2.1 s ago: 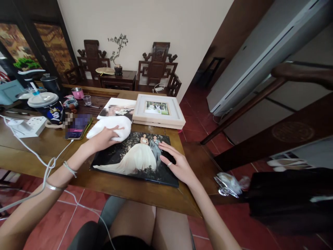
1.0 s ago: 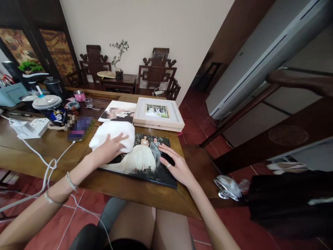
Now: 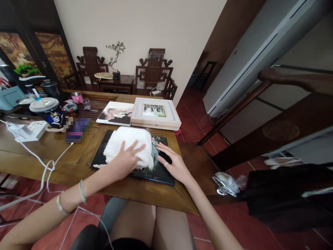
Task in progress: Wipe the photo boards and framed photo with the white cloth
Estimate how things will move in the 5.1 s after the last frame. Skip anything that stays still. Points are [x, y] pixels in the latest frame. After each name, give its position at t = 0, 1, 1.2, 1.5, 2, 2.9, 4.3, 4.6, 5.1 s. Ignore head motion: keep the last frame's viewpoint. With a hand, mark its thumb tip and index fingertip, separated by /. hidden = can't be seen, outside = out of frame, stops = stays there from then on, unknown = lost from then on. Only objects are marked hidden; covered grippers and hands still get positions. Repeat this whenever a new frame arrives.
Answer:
white cloth: [129, 147] [135, 153] [135, 181] [136, 148] [146, 189] [138, 134] [135, 167] [139, 136] [132, 182]
left hand: [137, 165]/[141, 166] [145, 173]/[148, 174] [147, 209]/[148, 205] [146, 166]/[150, 166] [165, 221]/[166, 213] [141, 145]/[148, 147] [142, 194]/[146, 189] [148, 149]/[153, 148] [139, 219]/[143, 206]
right hand: [158, 156]/[154, 148] [158, 156]/[154, 148] [159, 156]/[154, 148] [164, 152]/[160, 141] [167, 150]/[161, 142] [158, 156]/[155, 149] stops

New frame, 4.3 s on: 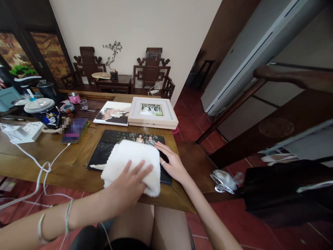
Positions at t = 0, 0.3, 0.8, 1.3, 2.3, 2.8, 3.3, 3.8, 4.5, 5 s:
white cloth: [132, 167] [136, 135] [129, 182] [133, 133] [128, 142] [127, 149] [124, 159] [124, 141] [115, 171] [117, 135]
left hand: [140, 193]/[144, 189] [145, 149]/[150, 147] [136, 218]/[140, 205] [143, 144]/[145, 144] [135, 160]/[139, 158] [132, 165]/[137, 167] [130, 181]/[134, 183] [130, 156]/[136, 158] [120, 197]/[125, 199] [126, 148]/[129, 149]

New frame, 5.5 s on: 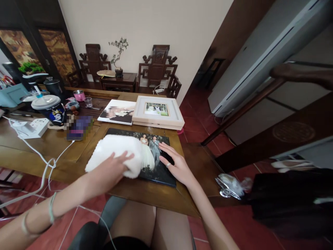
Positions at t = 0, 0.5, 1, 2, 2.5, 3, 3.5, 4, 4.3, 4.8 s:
white cloth: [116, 155] [118, 137] [114, 141] [117, 133] [113, 171] [117, 133] [97, 151] [110, 140] [111, 130] [125, 161]
left hand: [120, 171]/[127, 176] [112, 151]/[123, 155] [108, 159]/[117, 162] [121, 146]/[127, 148] [111, 200]/[119, 203] [120, 145]/[128, 147] [93, 171]/[97, 181] [110, 155]/[118, 160] [116, 142]/[121, 143] [127, 186]/[133, 185]

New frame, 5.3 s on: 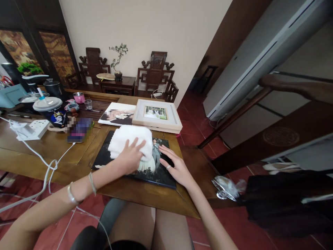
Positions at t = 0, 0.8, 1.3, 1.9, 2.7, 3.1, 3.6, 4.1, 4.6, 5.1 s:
white cloth: [131, 142] [141, 138] [136, 177] [141, 143] [136, 137] [145, 136] [129, 160] [136, 136] [136, 177] [135, 136]
left hand: [137, 159]/[140, 158] [147, 153]/[151, 151] [150, 211]/[152, 199] [150, 161]/[152, 159] [141, 150]/[148, 150] [148, 148]/[157, 151] [132, 181]/[139, 183] [141, 150]/[147, 148] [147, 211]/[150, 202] [146, 151]/[147, 148]
right hand: [160, 159]/[157, 149] [160, 158]/[157, 149] [161, 159]/[157, 148] [168, 153]/[165, 141] [161, 158]/[156, 152] stops

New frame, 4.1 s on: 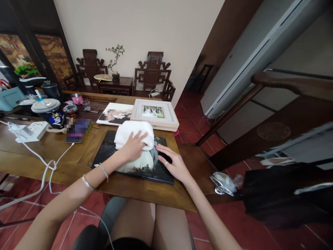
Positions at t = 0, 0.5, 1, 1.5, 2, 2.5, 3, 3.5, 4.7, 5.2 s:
white cloth: [134, 135] [134, 175] [133, 135] [132, 167] [127, 145] [128, 150] [103, 145] [116, 151] hidden [79, 155]
left hand: [139, 148]/[145, 146] [145, 206]/[149, 198] [144, 149]/[145, 146] [142, 195]/[142, 191] [135, 162]/[138, 163] [133, 168]/[139, 171] [112, 159]/[112, 165] [128, 165]/[131, 165] unknown
right hand: [158, 156]/[154, 148] [159, 155]/[154, 148] [158, 156]/[154, 148] [158, 156]/[154, 148] [158, 155]/[154, 148] [158, 156]/[154, 148] [158, 156]/[154, 148] [158, 156]/[153, 149] [132, 184]/[129, 161] [114, 184]/[111, 166]

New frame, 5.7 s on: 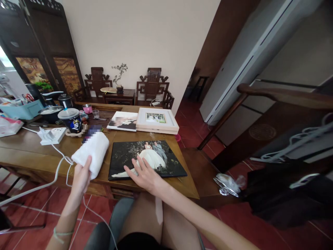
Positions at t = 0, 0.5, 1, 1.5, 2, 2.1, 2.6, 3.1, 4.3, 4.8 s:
white cloth: [92, 153] [92, 153] [133, 156] [121, 153] [115, 149] [115, 148] [115, 148] [125, 138] [124, 148] [124, 142]
dark wedding photo board with white back and stand: [145, 159] [146, 141] [169, 133] [159, 146] [146, 154] stops
left hand: [91, 156]/[92, 153] [94, 156]/[95, 163] [148, 176]/[147, 157] [134, 170]/[135, 169] [133, 165]/[125, 167] [132, 163]/[126, 166] [121, 160]/[126, 158] [127, 145]/[133, 145] [125, 163]/[130, 167] [126, 155]/[131, 159]
right hand: [136, 173]/[124, 168] [153, 154]/[142, 142] [177, 141]/[181, 140] [169, 154]/[180, 149] [175, 166]/[181, 179] [175, 166]/[181, 178] [158, 156]/[158, 148] stops

